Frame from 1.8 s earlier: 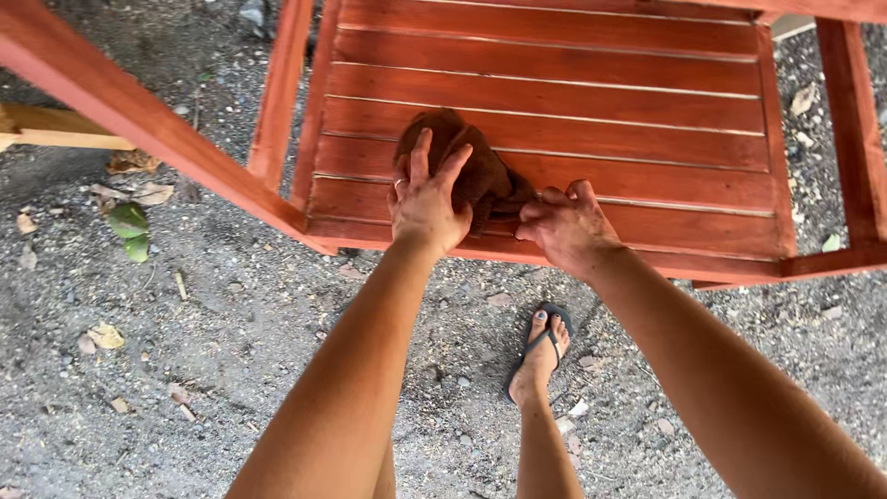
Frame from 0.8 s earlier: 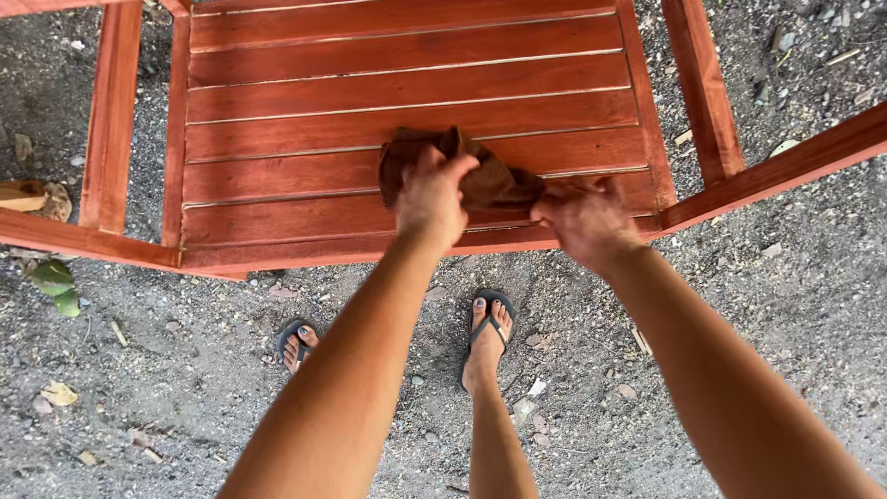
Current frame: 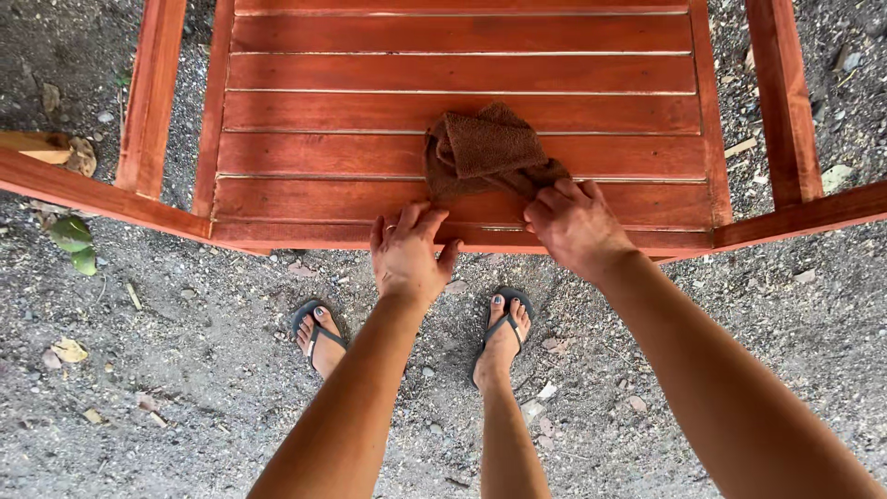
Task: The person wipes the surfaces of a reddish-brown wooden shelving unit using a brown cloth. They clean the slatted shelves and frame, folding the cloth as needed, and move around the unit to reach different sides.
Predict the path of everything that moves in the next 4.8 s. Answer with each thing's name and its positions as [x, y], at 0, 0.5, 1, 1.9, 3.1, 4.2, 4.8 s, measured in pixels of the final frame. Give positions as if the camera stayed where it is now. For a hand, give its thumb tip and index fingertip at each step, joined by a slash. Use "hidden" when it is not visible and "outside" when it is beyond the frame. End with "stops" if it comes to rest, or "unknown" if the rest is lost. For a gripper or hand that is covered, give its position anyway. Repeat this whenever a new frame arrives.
brown cloth: [488, 155] [484, 155] [484, 153] [481, 155] [536, 174] [567, 184] [544, 175]
left hand: [456, 243]/[442, 210] [455, 247]/[445, 216] [453, 246]/[446, 216] [446, 249]/[443, 218] [529, 190]/[511, 146] [534, 237]/[566, 198] [637, 246]/[637, 239]
right hand: [528, 224]/[538, 216] [521, 224]/[512, 222] [487, 224]/[481, 219] [478, 235]/[463, 222] [672, 278]/[667, 263] [679, 277]/[686, 270] [713, 241]/[731, 235]

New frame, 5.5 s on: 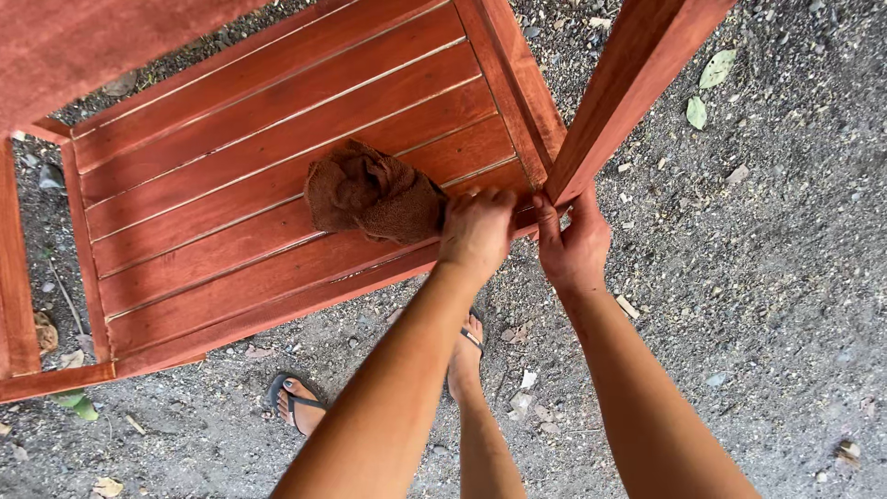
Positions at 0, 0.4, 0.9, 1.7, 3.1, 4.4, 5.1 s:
brown cloth: [374, 194] [376, 193] [377, 193] [369, 194] [359, 191] [352, 190] [338, 181]
left hand: [509, 220]/[509, 206] [498, 224]/[496, 213] [520, 219]/[519, 200] [510, 222]/[506, 201] [481, 217]/[475, 215] [447, 238]/[447, 234] [452, 218]/[413, 167]
right hand: [538, 197]/[560, 175] [537, 195]/[561, 171] [534, 198]/[556, 180] [534, 198]/[557, 172] [539, 239]/[541, 230] [497, 265]/[498, 256] [504, 272]/[501, 262]

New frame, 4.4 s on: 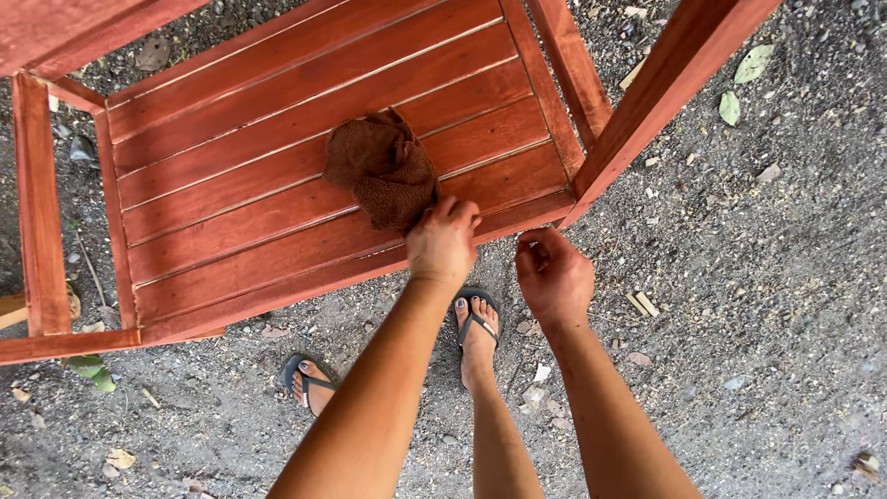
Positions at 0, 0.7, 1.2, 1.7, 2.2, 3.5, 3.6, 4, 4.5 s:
brown cloth: [381, 169] [369, 157] [439, 161] [509, 158] [336, 213] [302, 329] [306, 333] [169, 371] outside
left hand: [473, 222]/[473, 217] [481, 200]/[444, 147] [485, 208]/[446, 143] [522, 222]/[521, 168] [359, 266]/[344, 217] [289, 315]/[294, 285] [279, 326]/[294, 292] [35, 312]/[154, 279] outside
right hand: [523, 250]/[525, 240] [530, 256]/[528, 247] [527, 275]/[521, 266] [521, 277]/[516, 265] [381, 302]/[376, 292] [347, 300]/[341, 290] [350, 275]/[347, 266] [139, 241]/[116, 260] unknown

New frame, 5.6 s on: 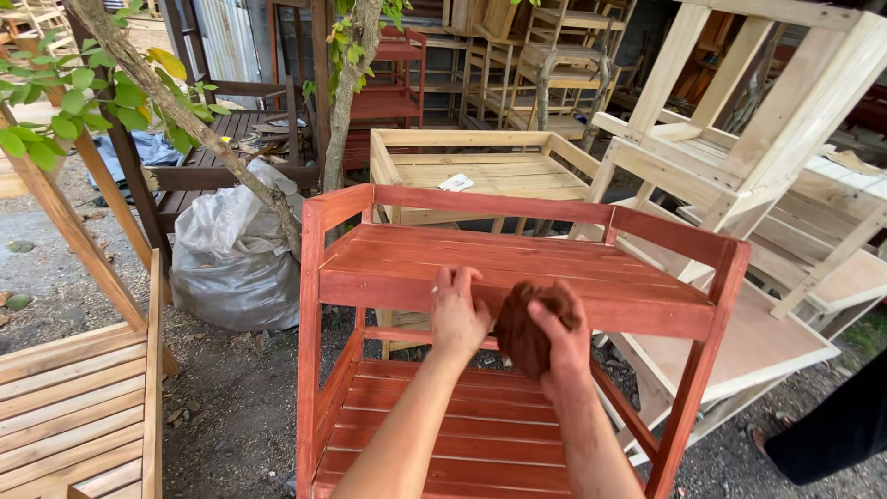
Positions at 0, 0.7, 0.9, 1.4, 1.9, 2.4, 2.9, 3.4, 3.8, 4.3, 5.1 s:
brown cloth: [532, 326] [508, 259] [508, 264] [512, 286] [520, 339] [526, 400] [527, 431] [511, 492] outside outside [673, 449]
left hand: [475, 302]/[473, 278] [462, 259]/[449, 241] [465, 262]/[450, 242] [468, 286]/[449, 270] [484, 349]/[464, 320] [485, 415]/[471, 372] [474, 431]/[454, 387] [460, 475]/[440, 426] outside/[439, 478] outside/[442, 476] outside/[425, 459]
right hand: [536, 306]/[551, 283] [491, 258]/[520, 237] [489, 263]/[521, 241] [496, 285]/[533, 262] [500, 332]/[535, 309] [506, 397]/[553, 367] [512, 440]/[559, 397] outside/[544, 454] outside outside [649, 453]/[702, 417]

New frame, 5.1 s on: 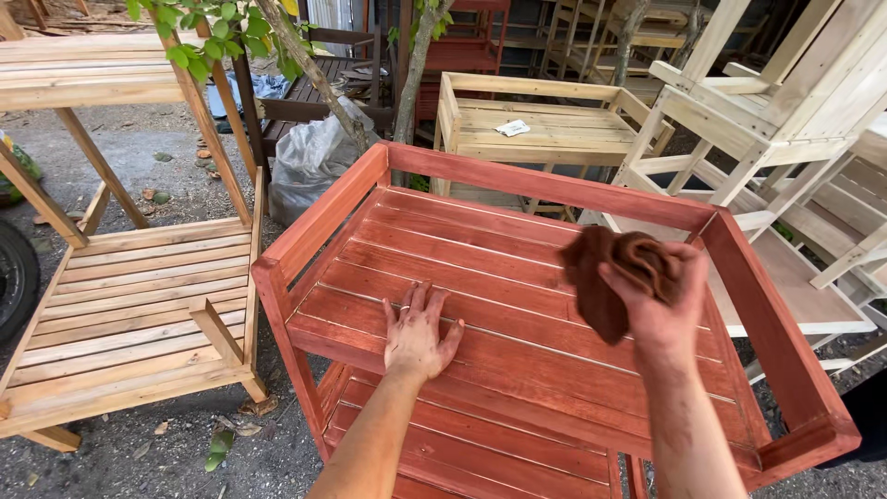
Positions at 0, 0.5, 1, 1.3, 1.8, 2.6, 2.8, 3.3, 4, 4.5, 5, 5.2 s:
brown cloth: [618, 277] [538, 339] [344, 245] [379, 263] [716, 411] [540, 337] [693, 391] [445, 293] [621, 342] [497, 337] [551, 369] [634, 395]
left hand: [459, 325]/[442, 291] [390, 297]/[389, 276] [283, 272]/[294, 255] [359, 285]/[362, 268] [409, 335]/[401, 303] [387, 337]/[381, 309] [392, 336]/[383, 311] [381, 337]/[369, 300] [384, 337]/[377, 306] [376, 328]/[378, 298] stops
right hand: [599, 277]/[646, 257] [493, 354]/[542, 297] [314, 289]/[333, 242] [370, 303]/[369, 269] [688, 426]/[730, 390] [528, 370]/[545, 327] [657, 396]/[690, 362] [420, 323]/[436, 282] [595, 361]/[620, 320] [466, 373]/[490, 328] [536, 413]/[546, 351] [607, 431]/[629, 370]

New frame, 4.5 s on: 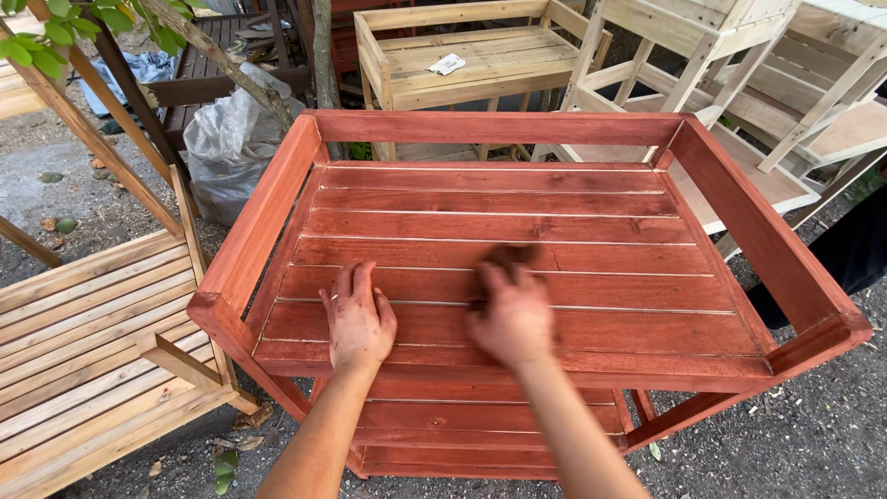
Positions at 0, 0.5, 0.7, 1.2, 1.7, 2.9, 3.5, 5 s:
brown cloth: [502, 272] [566, 289] [647, 295] [466, 291] [290, 278] [304, 283] [358, 278] [702, 310]
left hand: [376, 293]/[369, 262] [378, 288]/[373, 266] [380, 287]/[377, 264] [332, 318]/[336, 284] [236, 346]/[243, 302] [240, 310]/[246, 293] [321, 323]/[330, 293] [555, 322]/[543, 285]
right hand: [479, 315]/[493, 265] [559, 335]/[557, 273] [627, 333]/[638, 272] [476, 329]/[459, 295] [290, 313]/[270, 279] [278, 316]/[278, 279] [337, 314]/[335, 279] [669, 324]/[700, 282]

